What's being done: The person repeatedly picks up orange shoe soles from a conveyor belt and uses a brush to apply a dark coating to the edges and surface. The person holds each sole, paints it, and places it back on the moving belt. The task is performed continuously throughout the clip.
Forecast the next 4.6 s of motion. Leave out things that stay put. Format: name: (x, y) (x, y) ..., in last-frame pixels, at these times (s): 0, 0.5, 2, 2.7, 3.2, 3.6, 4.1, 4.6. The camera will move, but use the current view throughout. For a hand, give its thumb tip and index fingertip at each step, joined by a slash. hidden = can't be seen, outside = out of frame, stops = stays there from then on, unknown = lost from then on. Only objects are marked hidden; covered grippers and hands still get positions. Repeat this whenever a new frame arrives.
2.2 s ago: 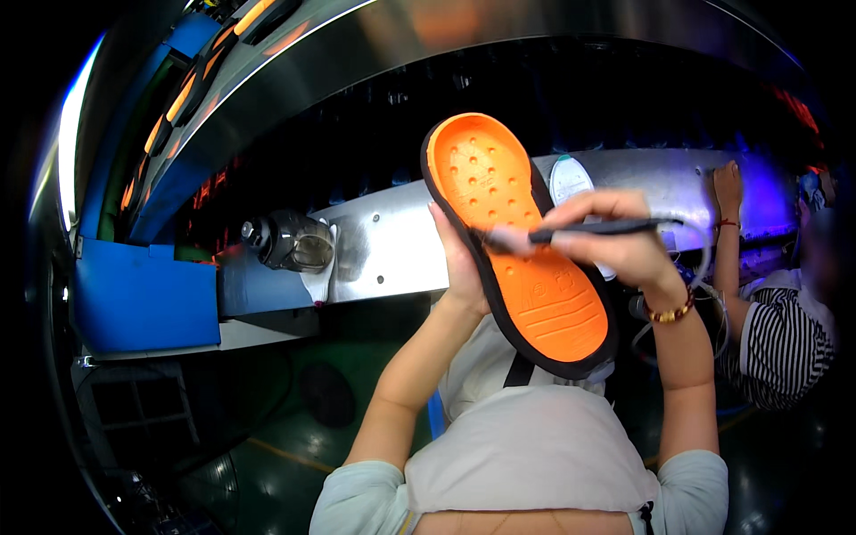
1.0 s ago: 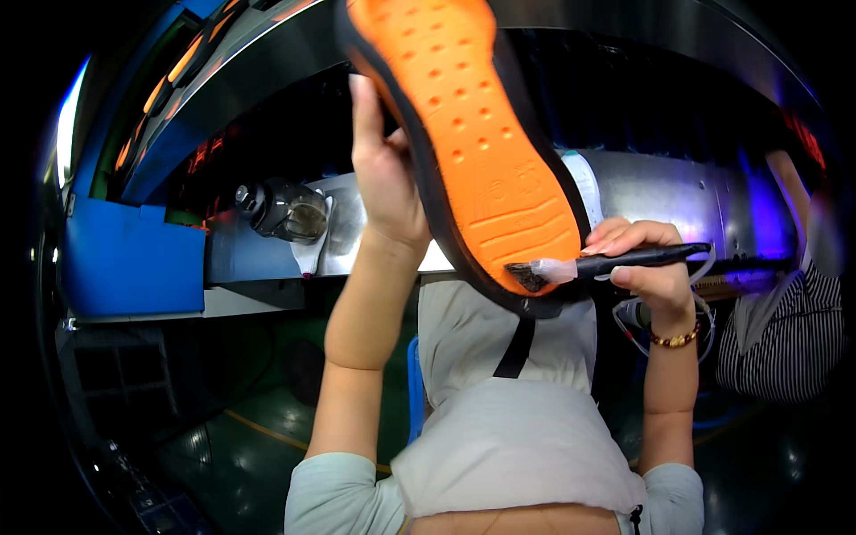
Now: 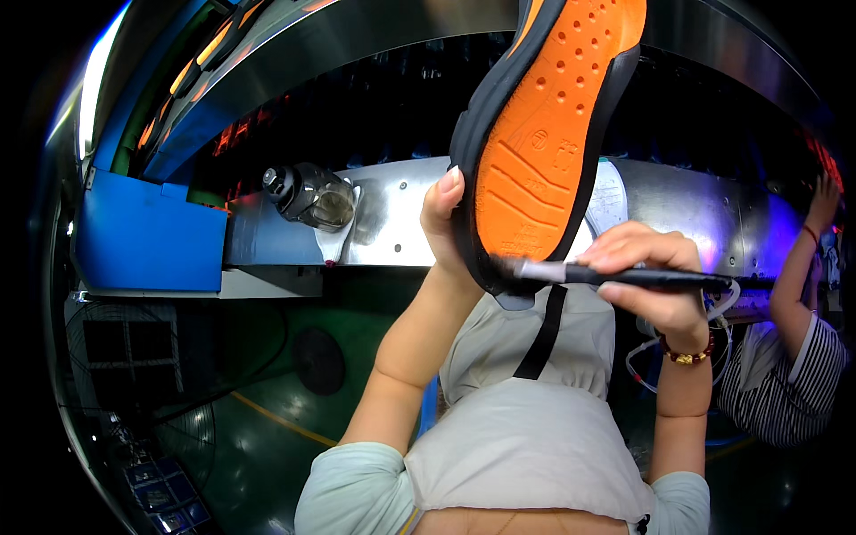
black glue brush with hose: (602, 276) (604, 275) (636, 296) (612, 186) (608, 262) (616, 236) (615, 315) (613, 284)
orange sole with black rim: (551, 120) (568, 131) (546, 249) (546, 237) (529, 246) (525, 221) (473, 191) (466, 185)
left hand: (428, 182)/(487, 147) (436, 158)/(496, 136) (459, 223)/(495, 224) (483, 182)/(565, 183) (451, 202)/(535, 189) (441, 178)/(522, 155) (376, 167)/(466, 104) (361, 178)/(449, 110)
right hand: (605, 301)/(602, 275) (598, 306)/(591, 281) (618, 312)/(610, 296) (595, 192)/(592, 176) (589, 269)/(584, 252) (590, 251)/(582, 231) (599, 322)/(592, 304) (591, 309)/(585, 287)

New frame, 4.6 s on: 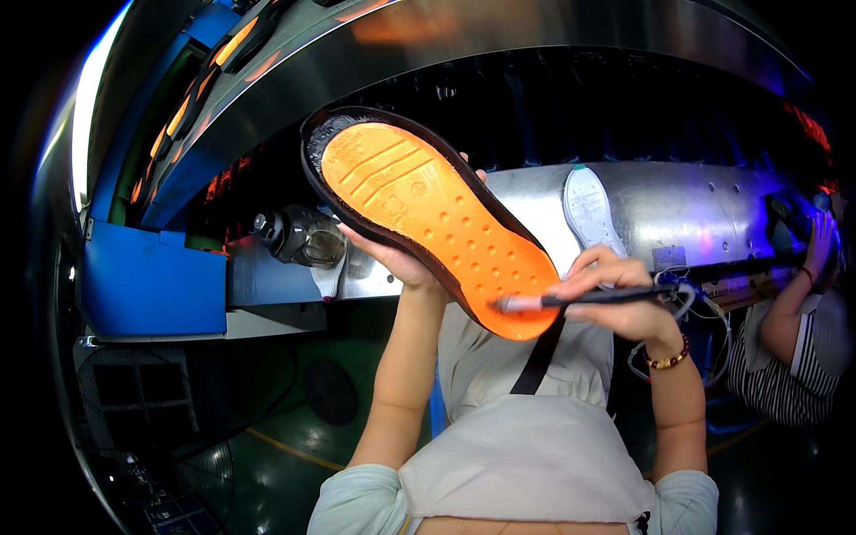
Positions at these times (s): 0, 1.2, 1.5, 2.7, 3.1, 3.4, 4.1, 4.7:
black glue brush with hose: (588, 298) (612, 336) (615, 347) (643, 284) (599, 253) (645, 234) (626, 243) (651, 262)
orange sole with black rim: (435, 221) (547, 282) (535, 291) (504, 271) (506, 248) (222, 91) (236, 32) outside
left hand: (335, 227)/(410, 149) (504, 245)/(530, 267) (496, 257)/(519, 277) (426, 273)/(466, 274) (438, 276)/(480, 263) (206, 128)/(259, 71) (257, 52)/(178, 60) outside
right hand: (570, 325)/(561, 305) (602, 349)/(586, 340) (601, 357)/(589, 350) (637, 303)/(622, 282) (587, 257)/(583, 245) (663, 242)/(654, 224) (634, 240)/(626, 230) (651, 256)/(647, 246)

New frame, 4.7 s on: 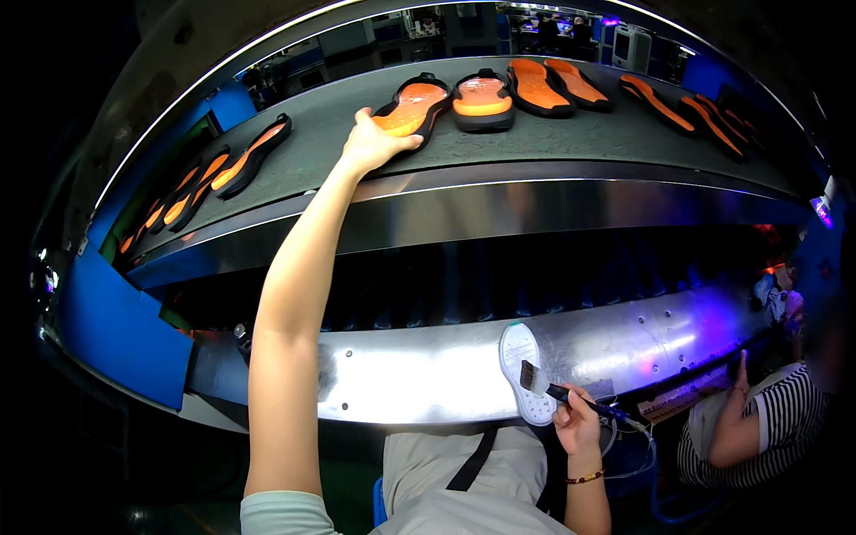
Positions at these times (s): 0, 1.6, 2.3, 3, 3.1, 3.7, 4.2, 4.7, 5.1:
black glue brush with hose: (572, 397) (570, 383) (585, 390) (575, 372) (564, 370) (509, 330) (521, 367) (503, 373) (517, 409)
orange sole with black rim: (412, 110) (259, 188) stops
orange sole with black rim: (481, 100) (327, 172) stops
orange sole with black rim: (538, 87) (531, 80) (655, 140) (468, 387) (456, 384) (490, 391) (470, 387) (482, 388) (462, 377)
left hand: (415, 142)/(360, 114) (554, 107)/(556, 103) (651, 155)/(633, 140) (420, 354)/(483, 349) (412, 353)/(466, 347) (434, 362)/(484, 352) (402, 357)/(457, 335) (400, 357)/(453, 329) (388, 352)/(435, 322)
right hand: (572, 393)/(568, 385) (575, 384)/(572, 376) (577, 389)/(579, 381) (570, 372)/(571, 364) (564, 373)/(564, 362) (493, 338)/(490, 330) (504, 379)/(501, 369) (492, 382)/(488, 373) (502, 416)/(497, 406)

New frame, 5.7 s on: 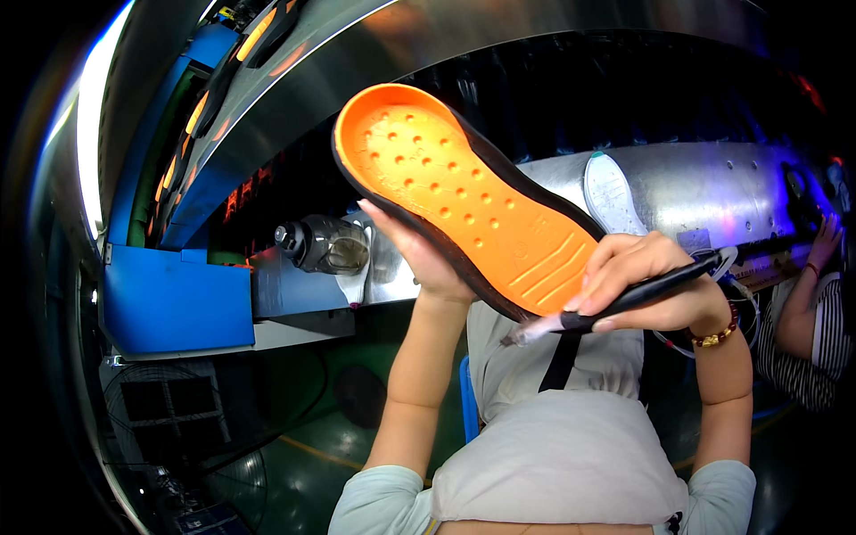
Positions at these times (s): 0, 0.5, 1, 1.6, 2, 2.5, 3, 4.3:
black glue brush with hose: (609, 306) (628, 298) (584, 287) (578, 322) (590, 279) (592, 289) (628, 300) (630, 291)
orange sole with black rim: (471, 207) (459, 193) (475, 151) (475, 141) (490, 136) (508, 142) (571, 249) (473, 235)
left hand: (365, 206)/(419, 145) (335, 190)/(398, 126) (392, 262)/(450, 184) (385, 231)/(431, 177) (393, 241)/(437, 191) (398, 217)/(437, 191) (504, 212)/(542, 221) (425, 229)/(478, 199)
right hand: (599, 313)/(590, 295) (618, 320)/(610, 304) (597, 306)/(594, 281) (581, 328)/(575, 310) (581, 305)/(576, 280) (583, 317)/(572, 294) (612, 323)/(599, 313) (622, 301)/(613, 277)

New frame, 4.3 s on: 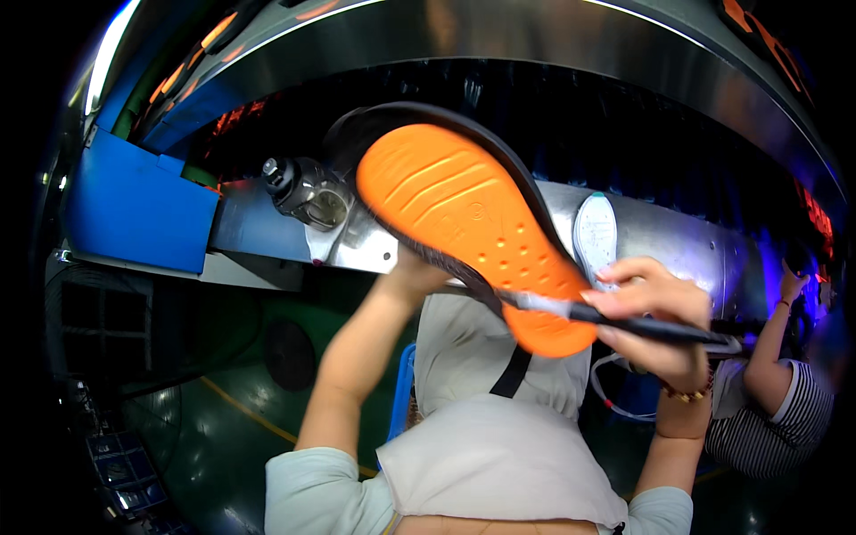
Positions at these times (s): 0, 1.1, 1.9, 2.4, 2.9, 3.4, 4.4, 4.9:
black glue brush with hose: (609, 318) (588, 293) (597, 328) (589, 345) (598, 351) (623, 332) (655, 339) (618, 320)
orange sole with black rim: (471, 227) (493, 226) (462, 195) (546, 176) (567, 289) (549, 313) (508, 303) (529, 262)
left hand: (430, 207)/(484, 196) (410, 196)/(501, 173) (363, 172)/(478, 123) (437, 228)/(503, 210) (527, 262)/(539, 288) (508, 279)/(519, 299) (396, 284)/(436, 294) (442, 259)/(482, 263)
right hand: (598, 325)/(598, 302) (574, 303)/(571, 283) (586, 339)/(583, 319) (577, 363)/(571, 341) (594, 369)/(581, 360) (619, 350)/(606, 343) (649, 343)/(636, 338) (612, 327)/(598, 304)

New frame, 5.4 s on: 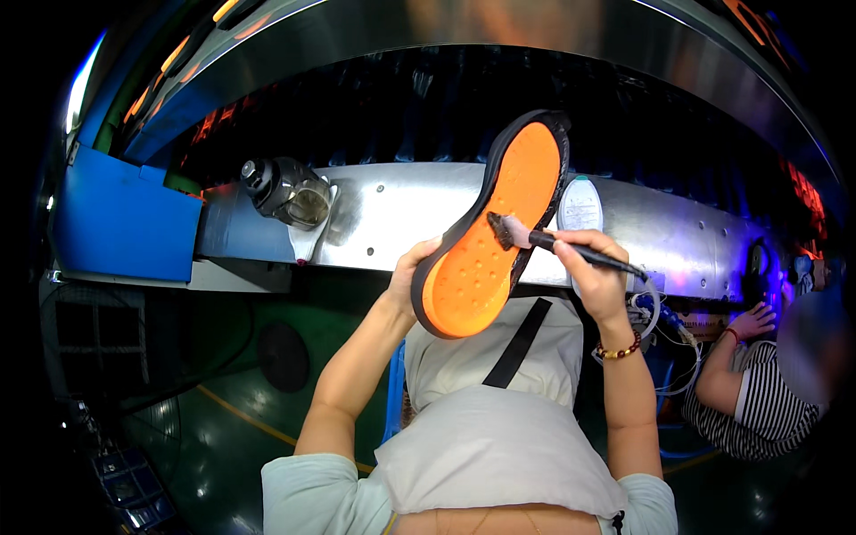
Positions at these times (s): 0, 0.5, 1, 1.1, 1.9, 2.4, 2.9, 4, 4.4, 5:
black glue brush with hose: (564, 246) (521, 243) (614, 205) (601, 201) (640, 264) (618, 281) (621, 277) (588, 196) (534, 256) (568, 290)
orange sole with black rim: (492, 227) (499, 227) (496, 223) (503, 228) outside outside stops
orange sole with black rim: hidden hidden hidden hidden outside outside (731, 33) (520, 246) (492, 221) (505, 243)
left hand: (435, 238)/(475, 235) (466, 239)/(502, 240) (439, 240)/(474, 237) (439, 242)/(477, 239) outside (686, 14)/outside (654, 45)/(616, 10) (456, 203)/(523, 196) (434, 190)/(496, 179) (425, 195)/(501, 175)
right hand: (554, 250)/(552, 239) (508, 258)/(519, 229) (619, 199)/(597, 192) (596, 204)/(584, 193) (668, 274)/(645, 258) (608, 287)/(612, 270) (616, 272)/(619, 265) (581, 197)/(578, 184) (524, 254)/(523, 241) (550, 290)/(548, 269)

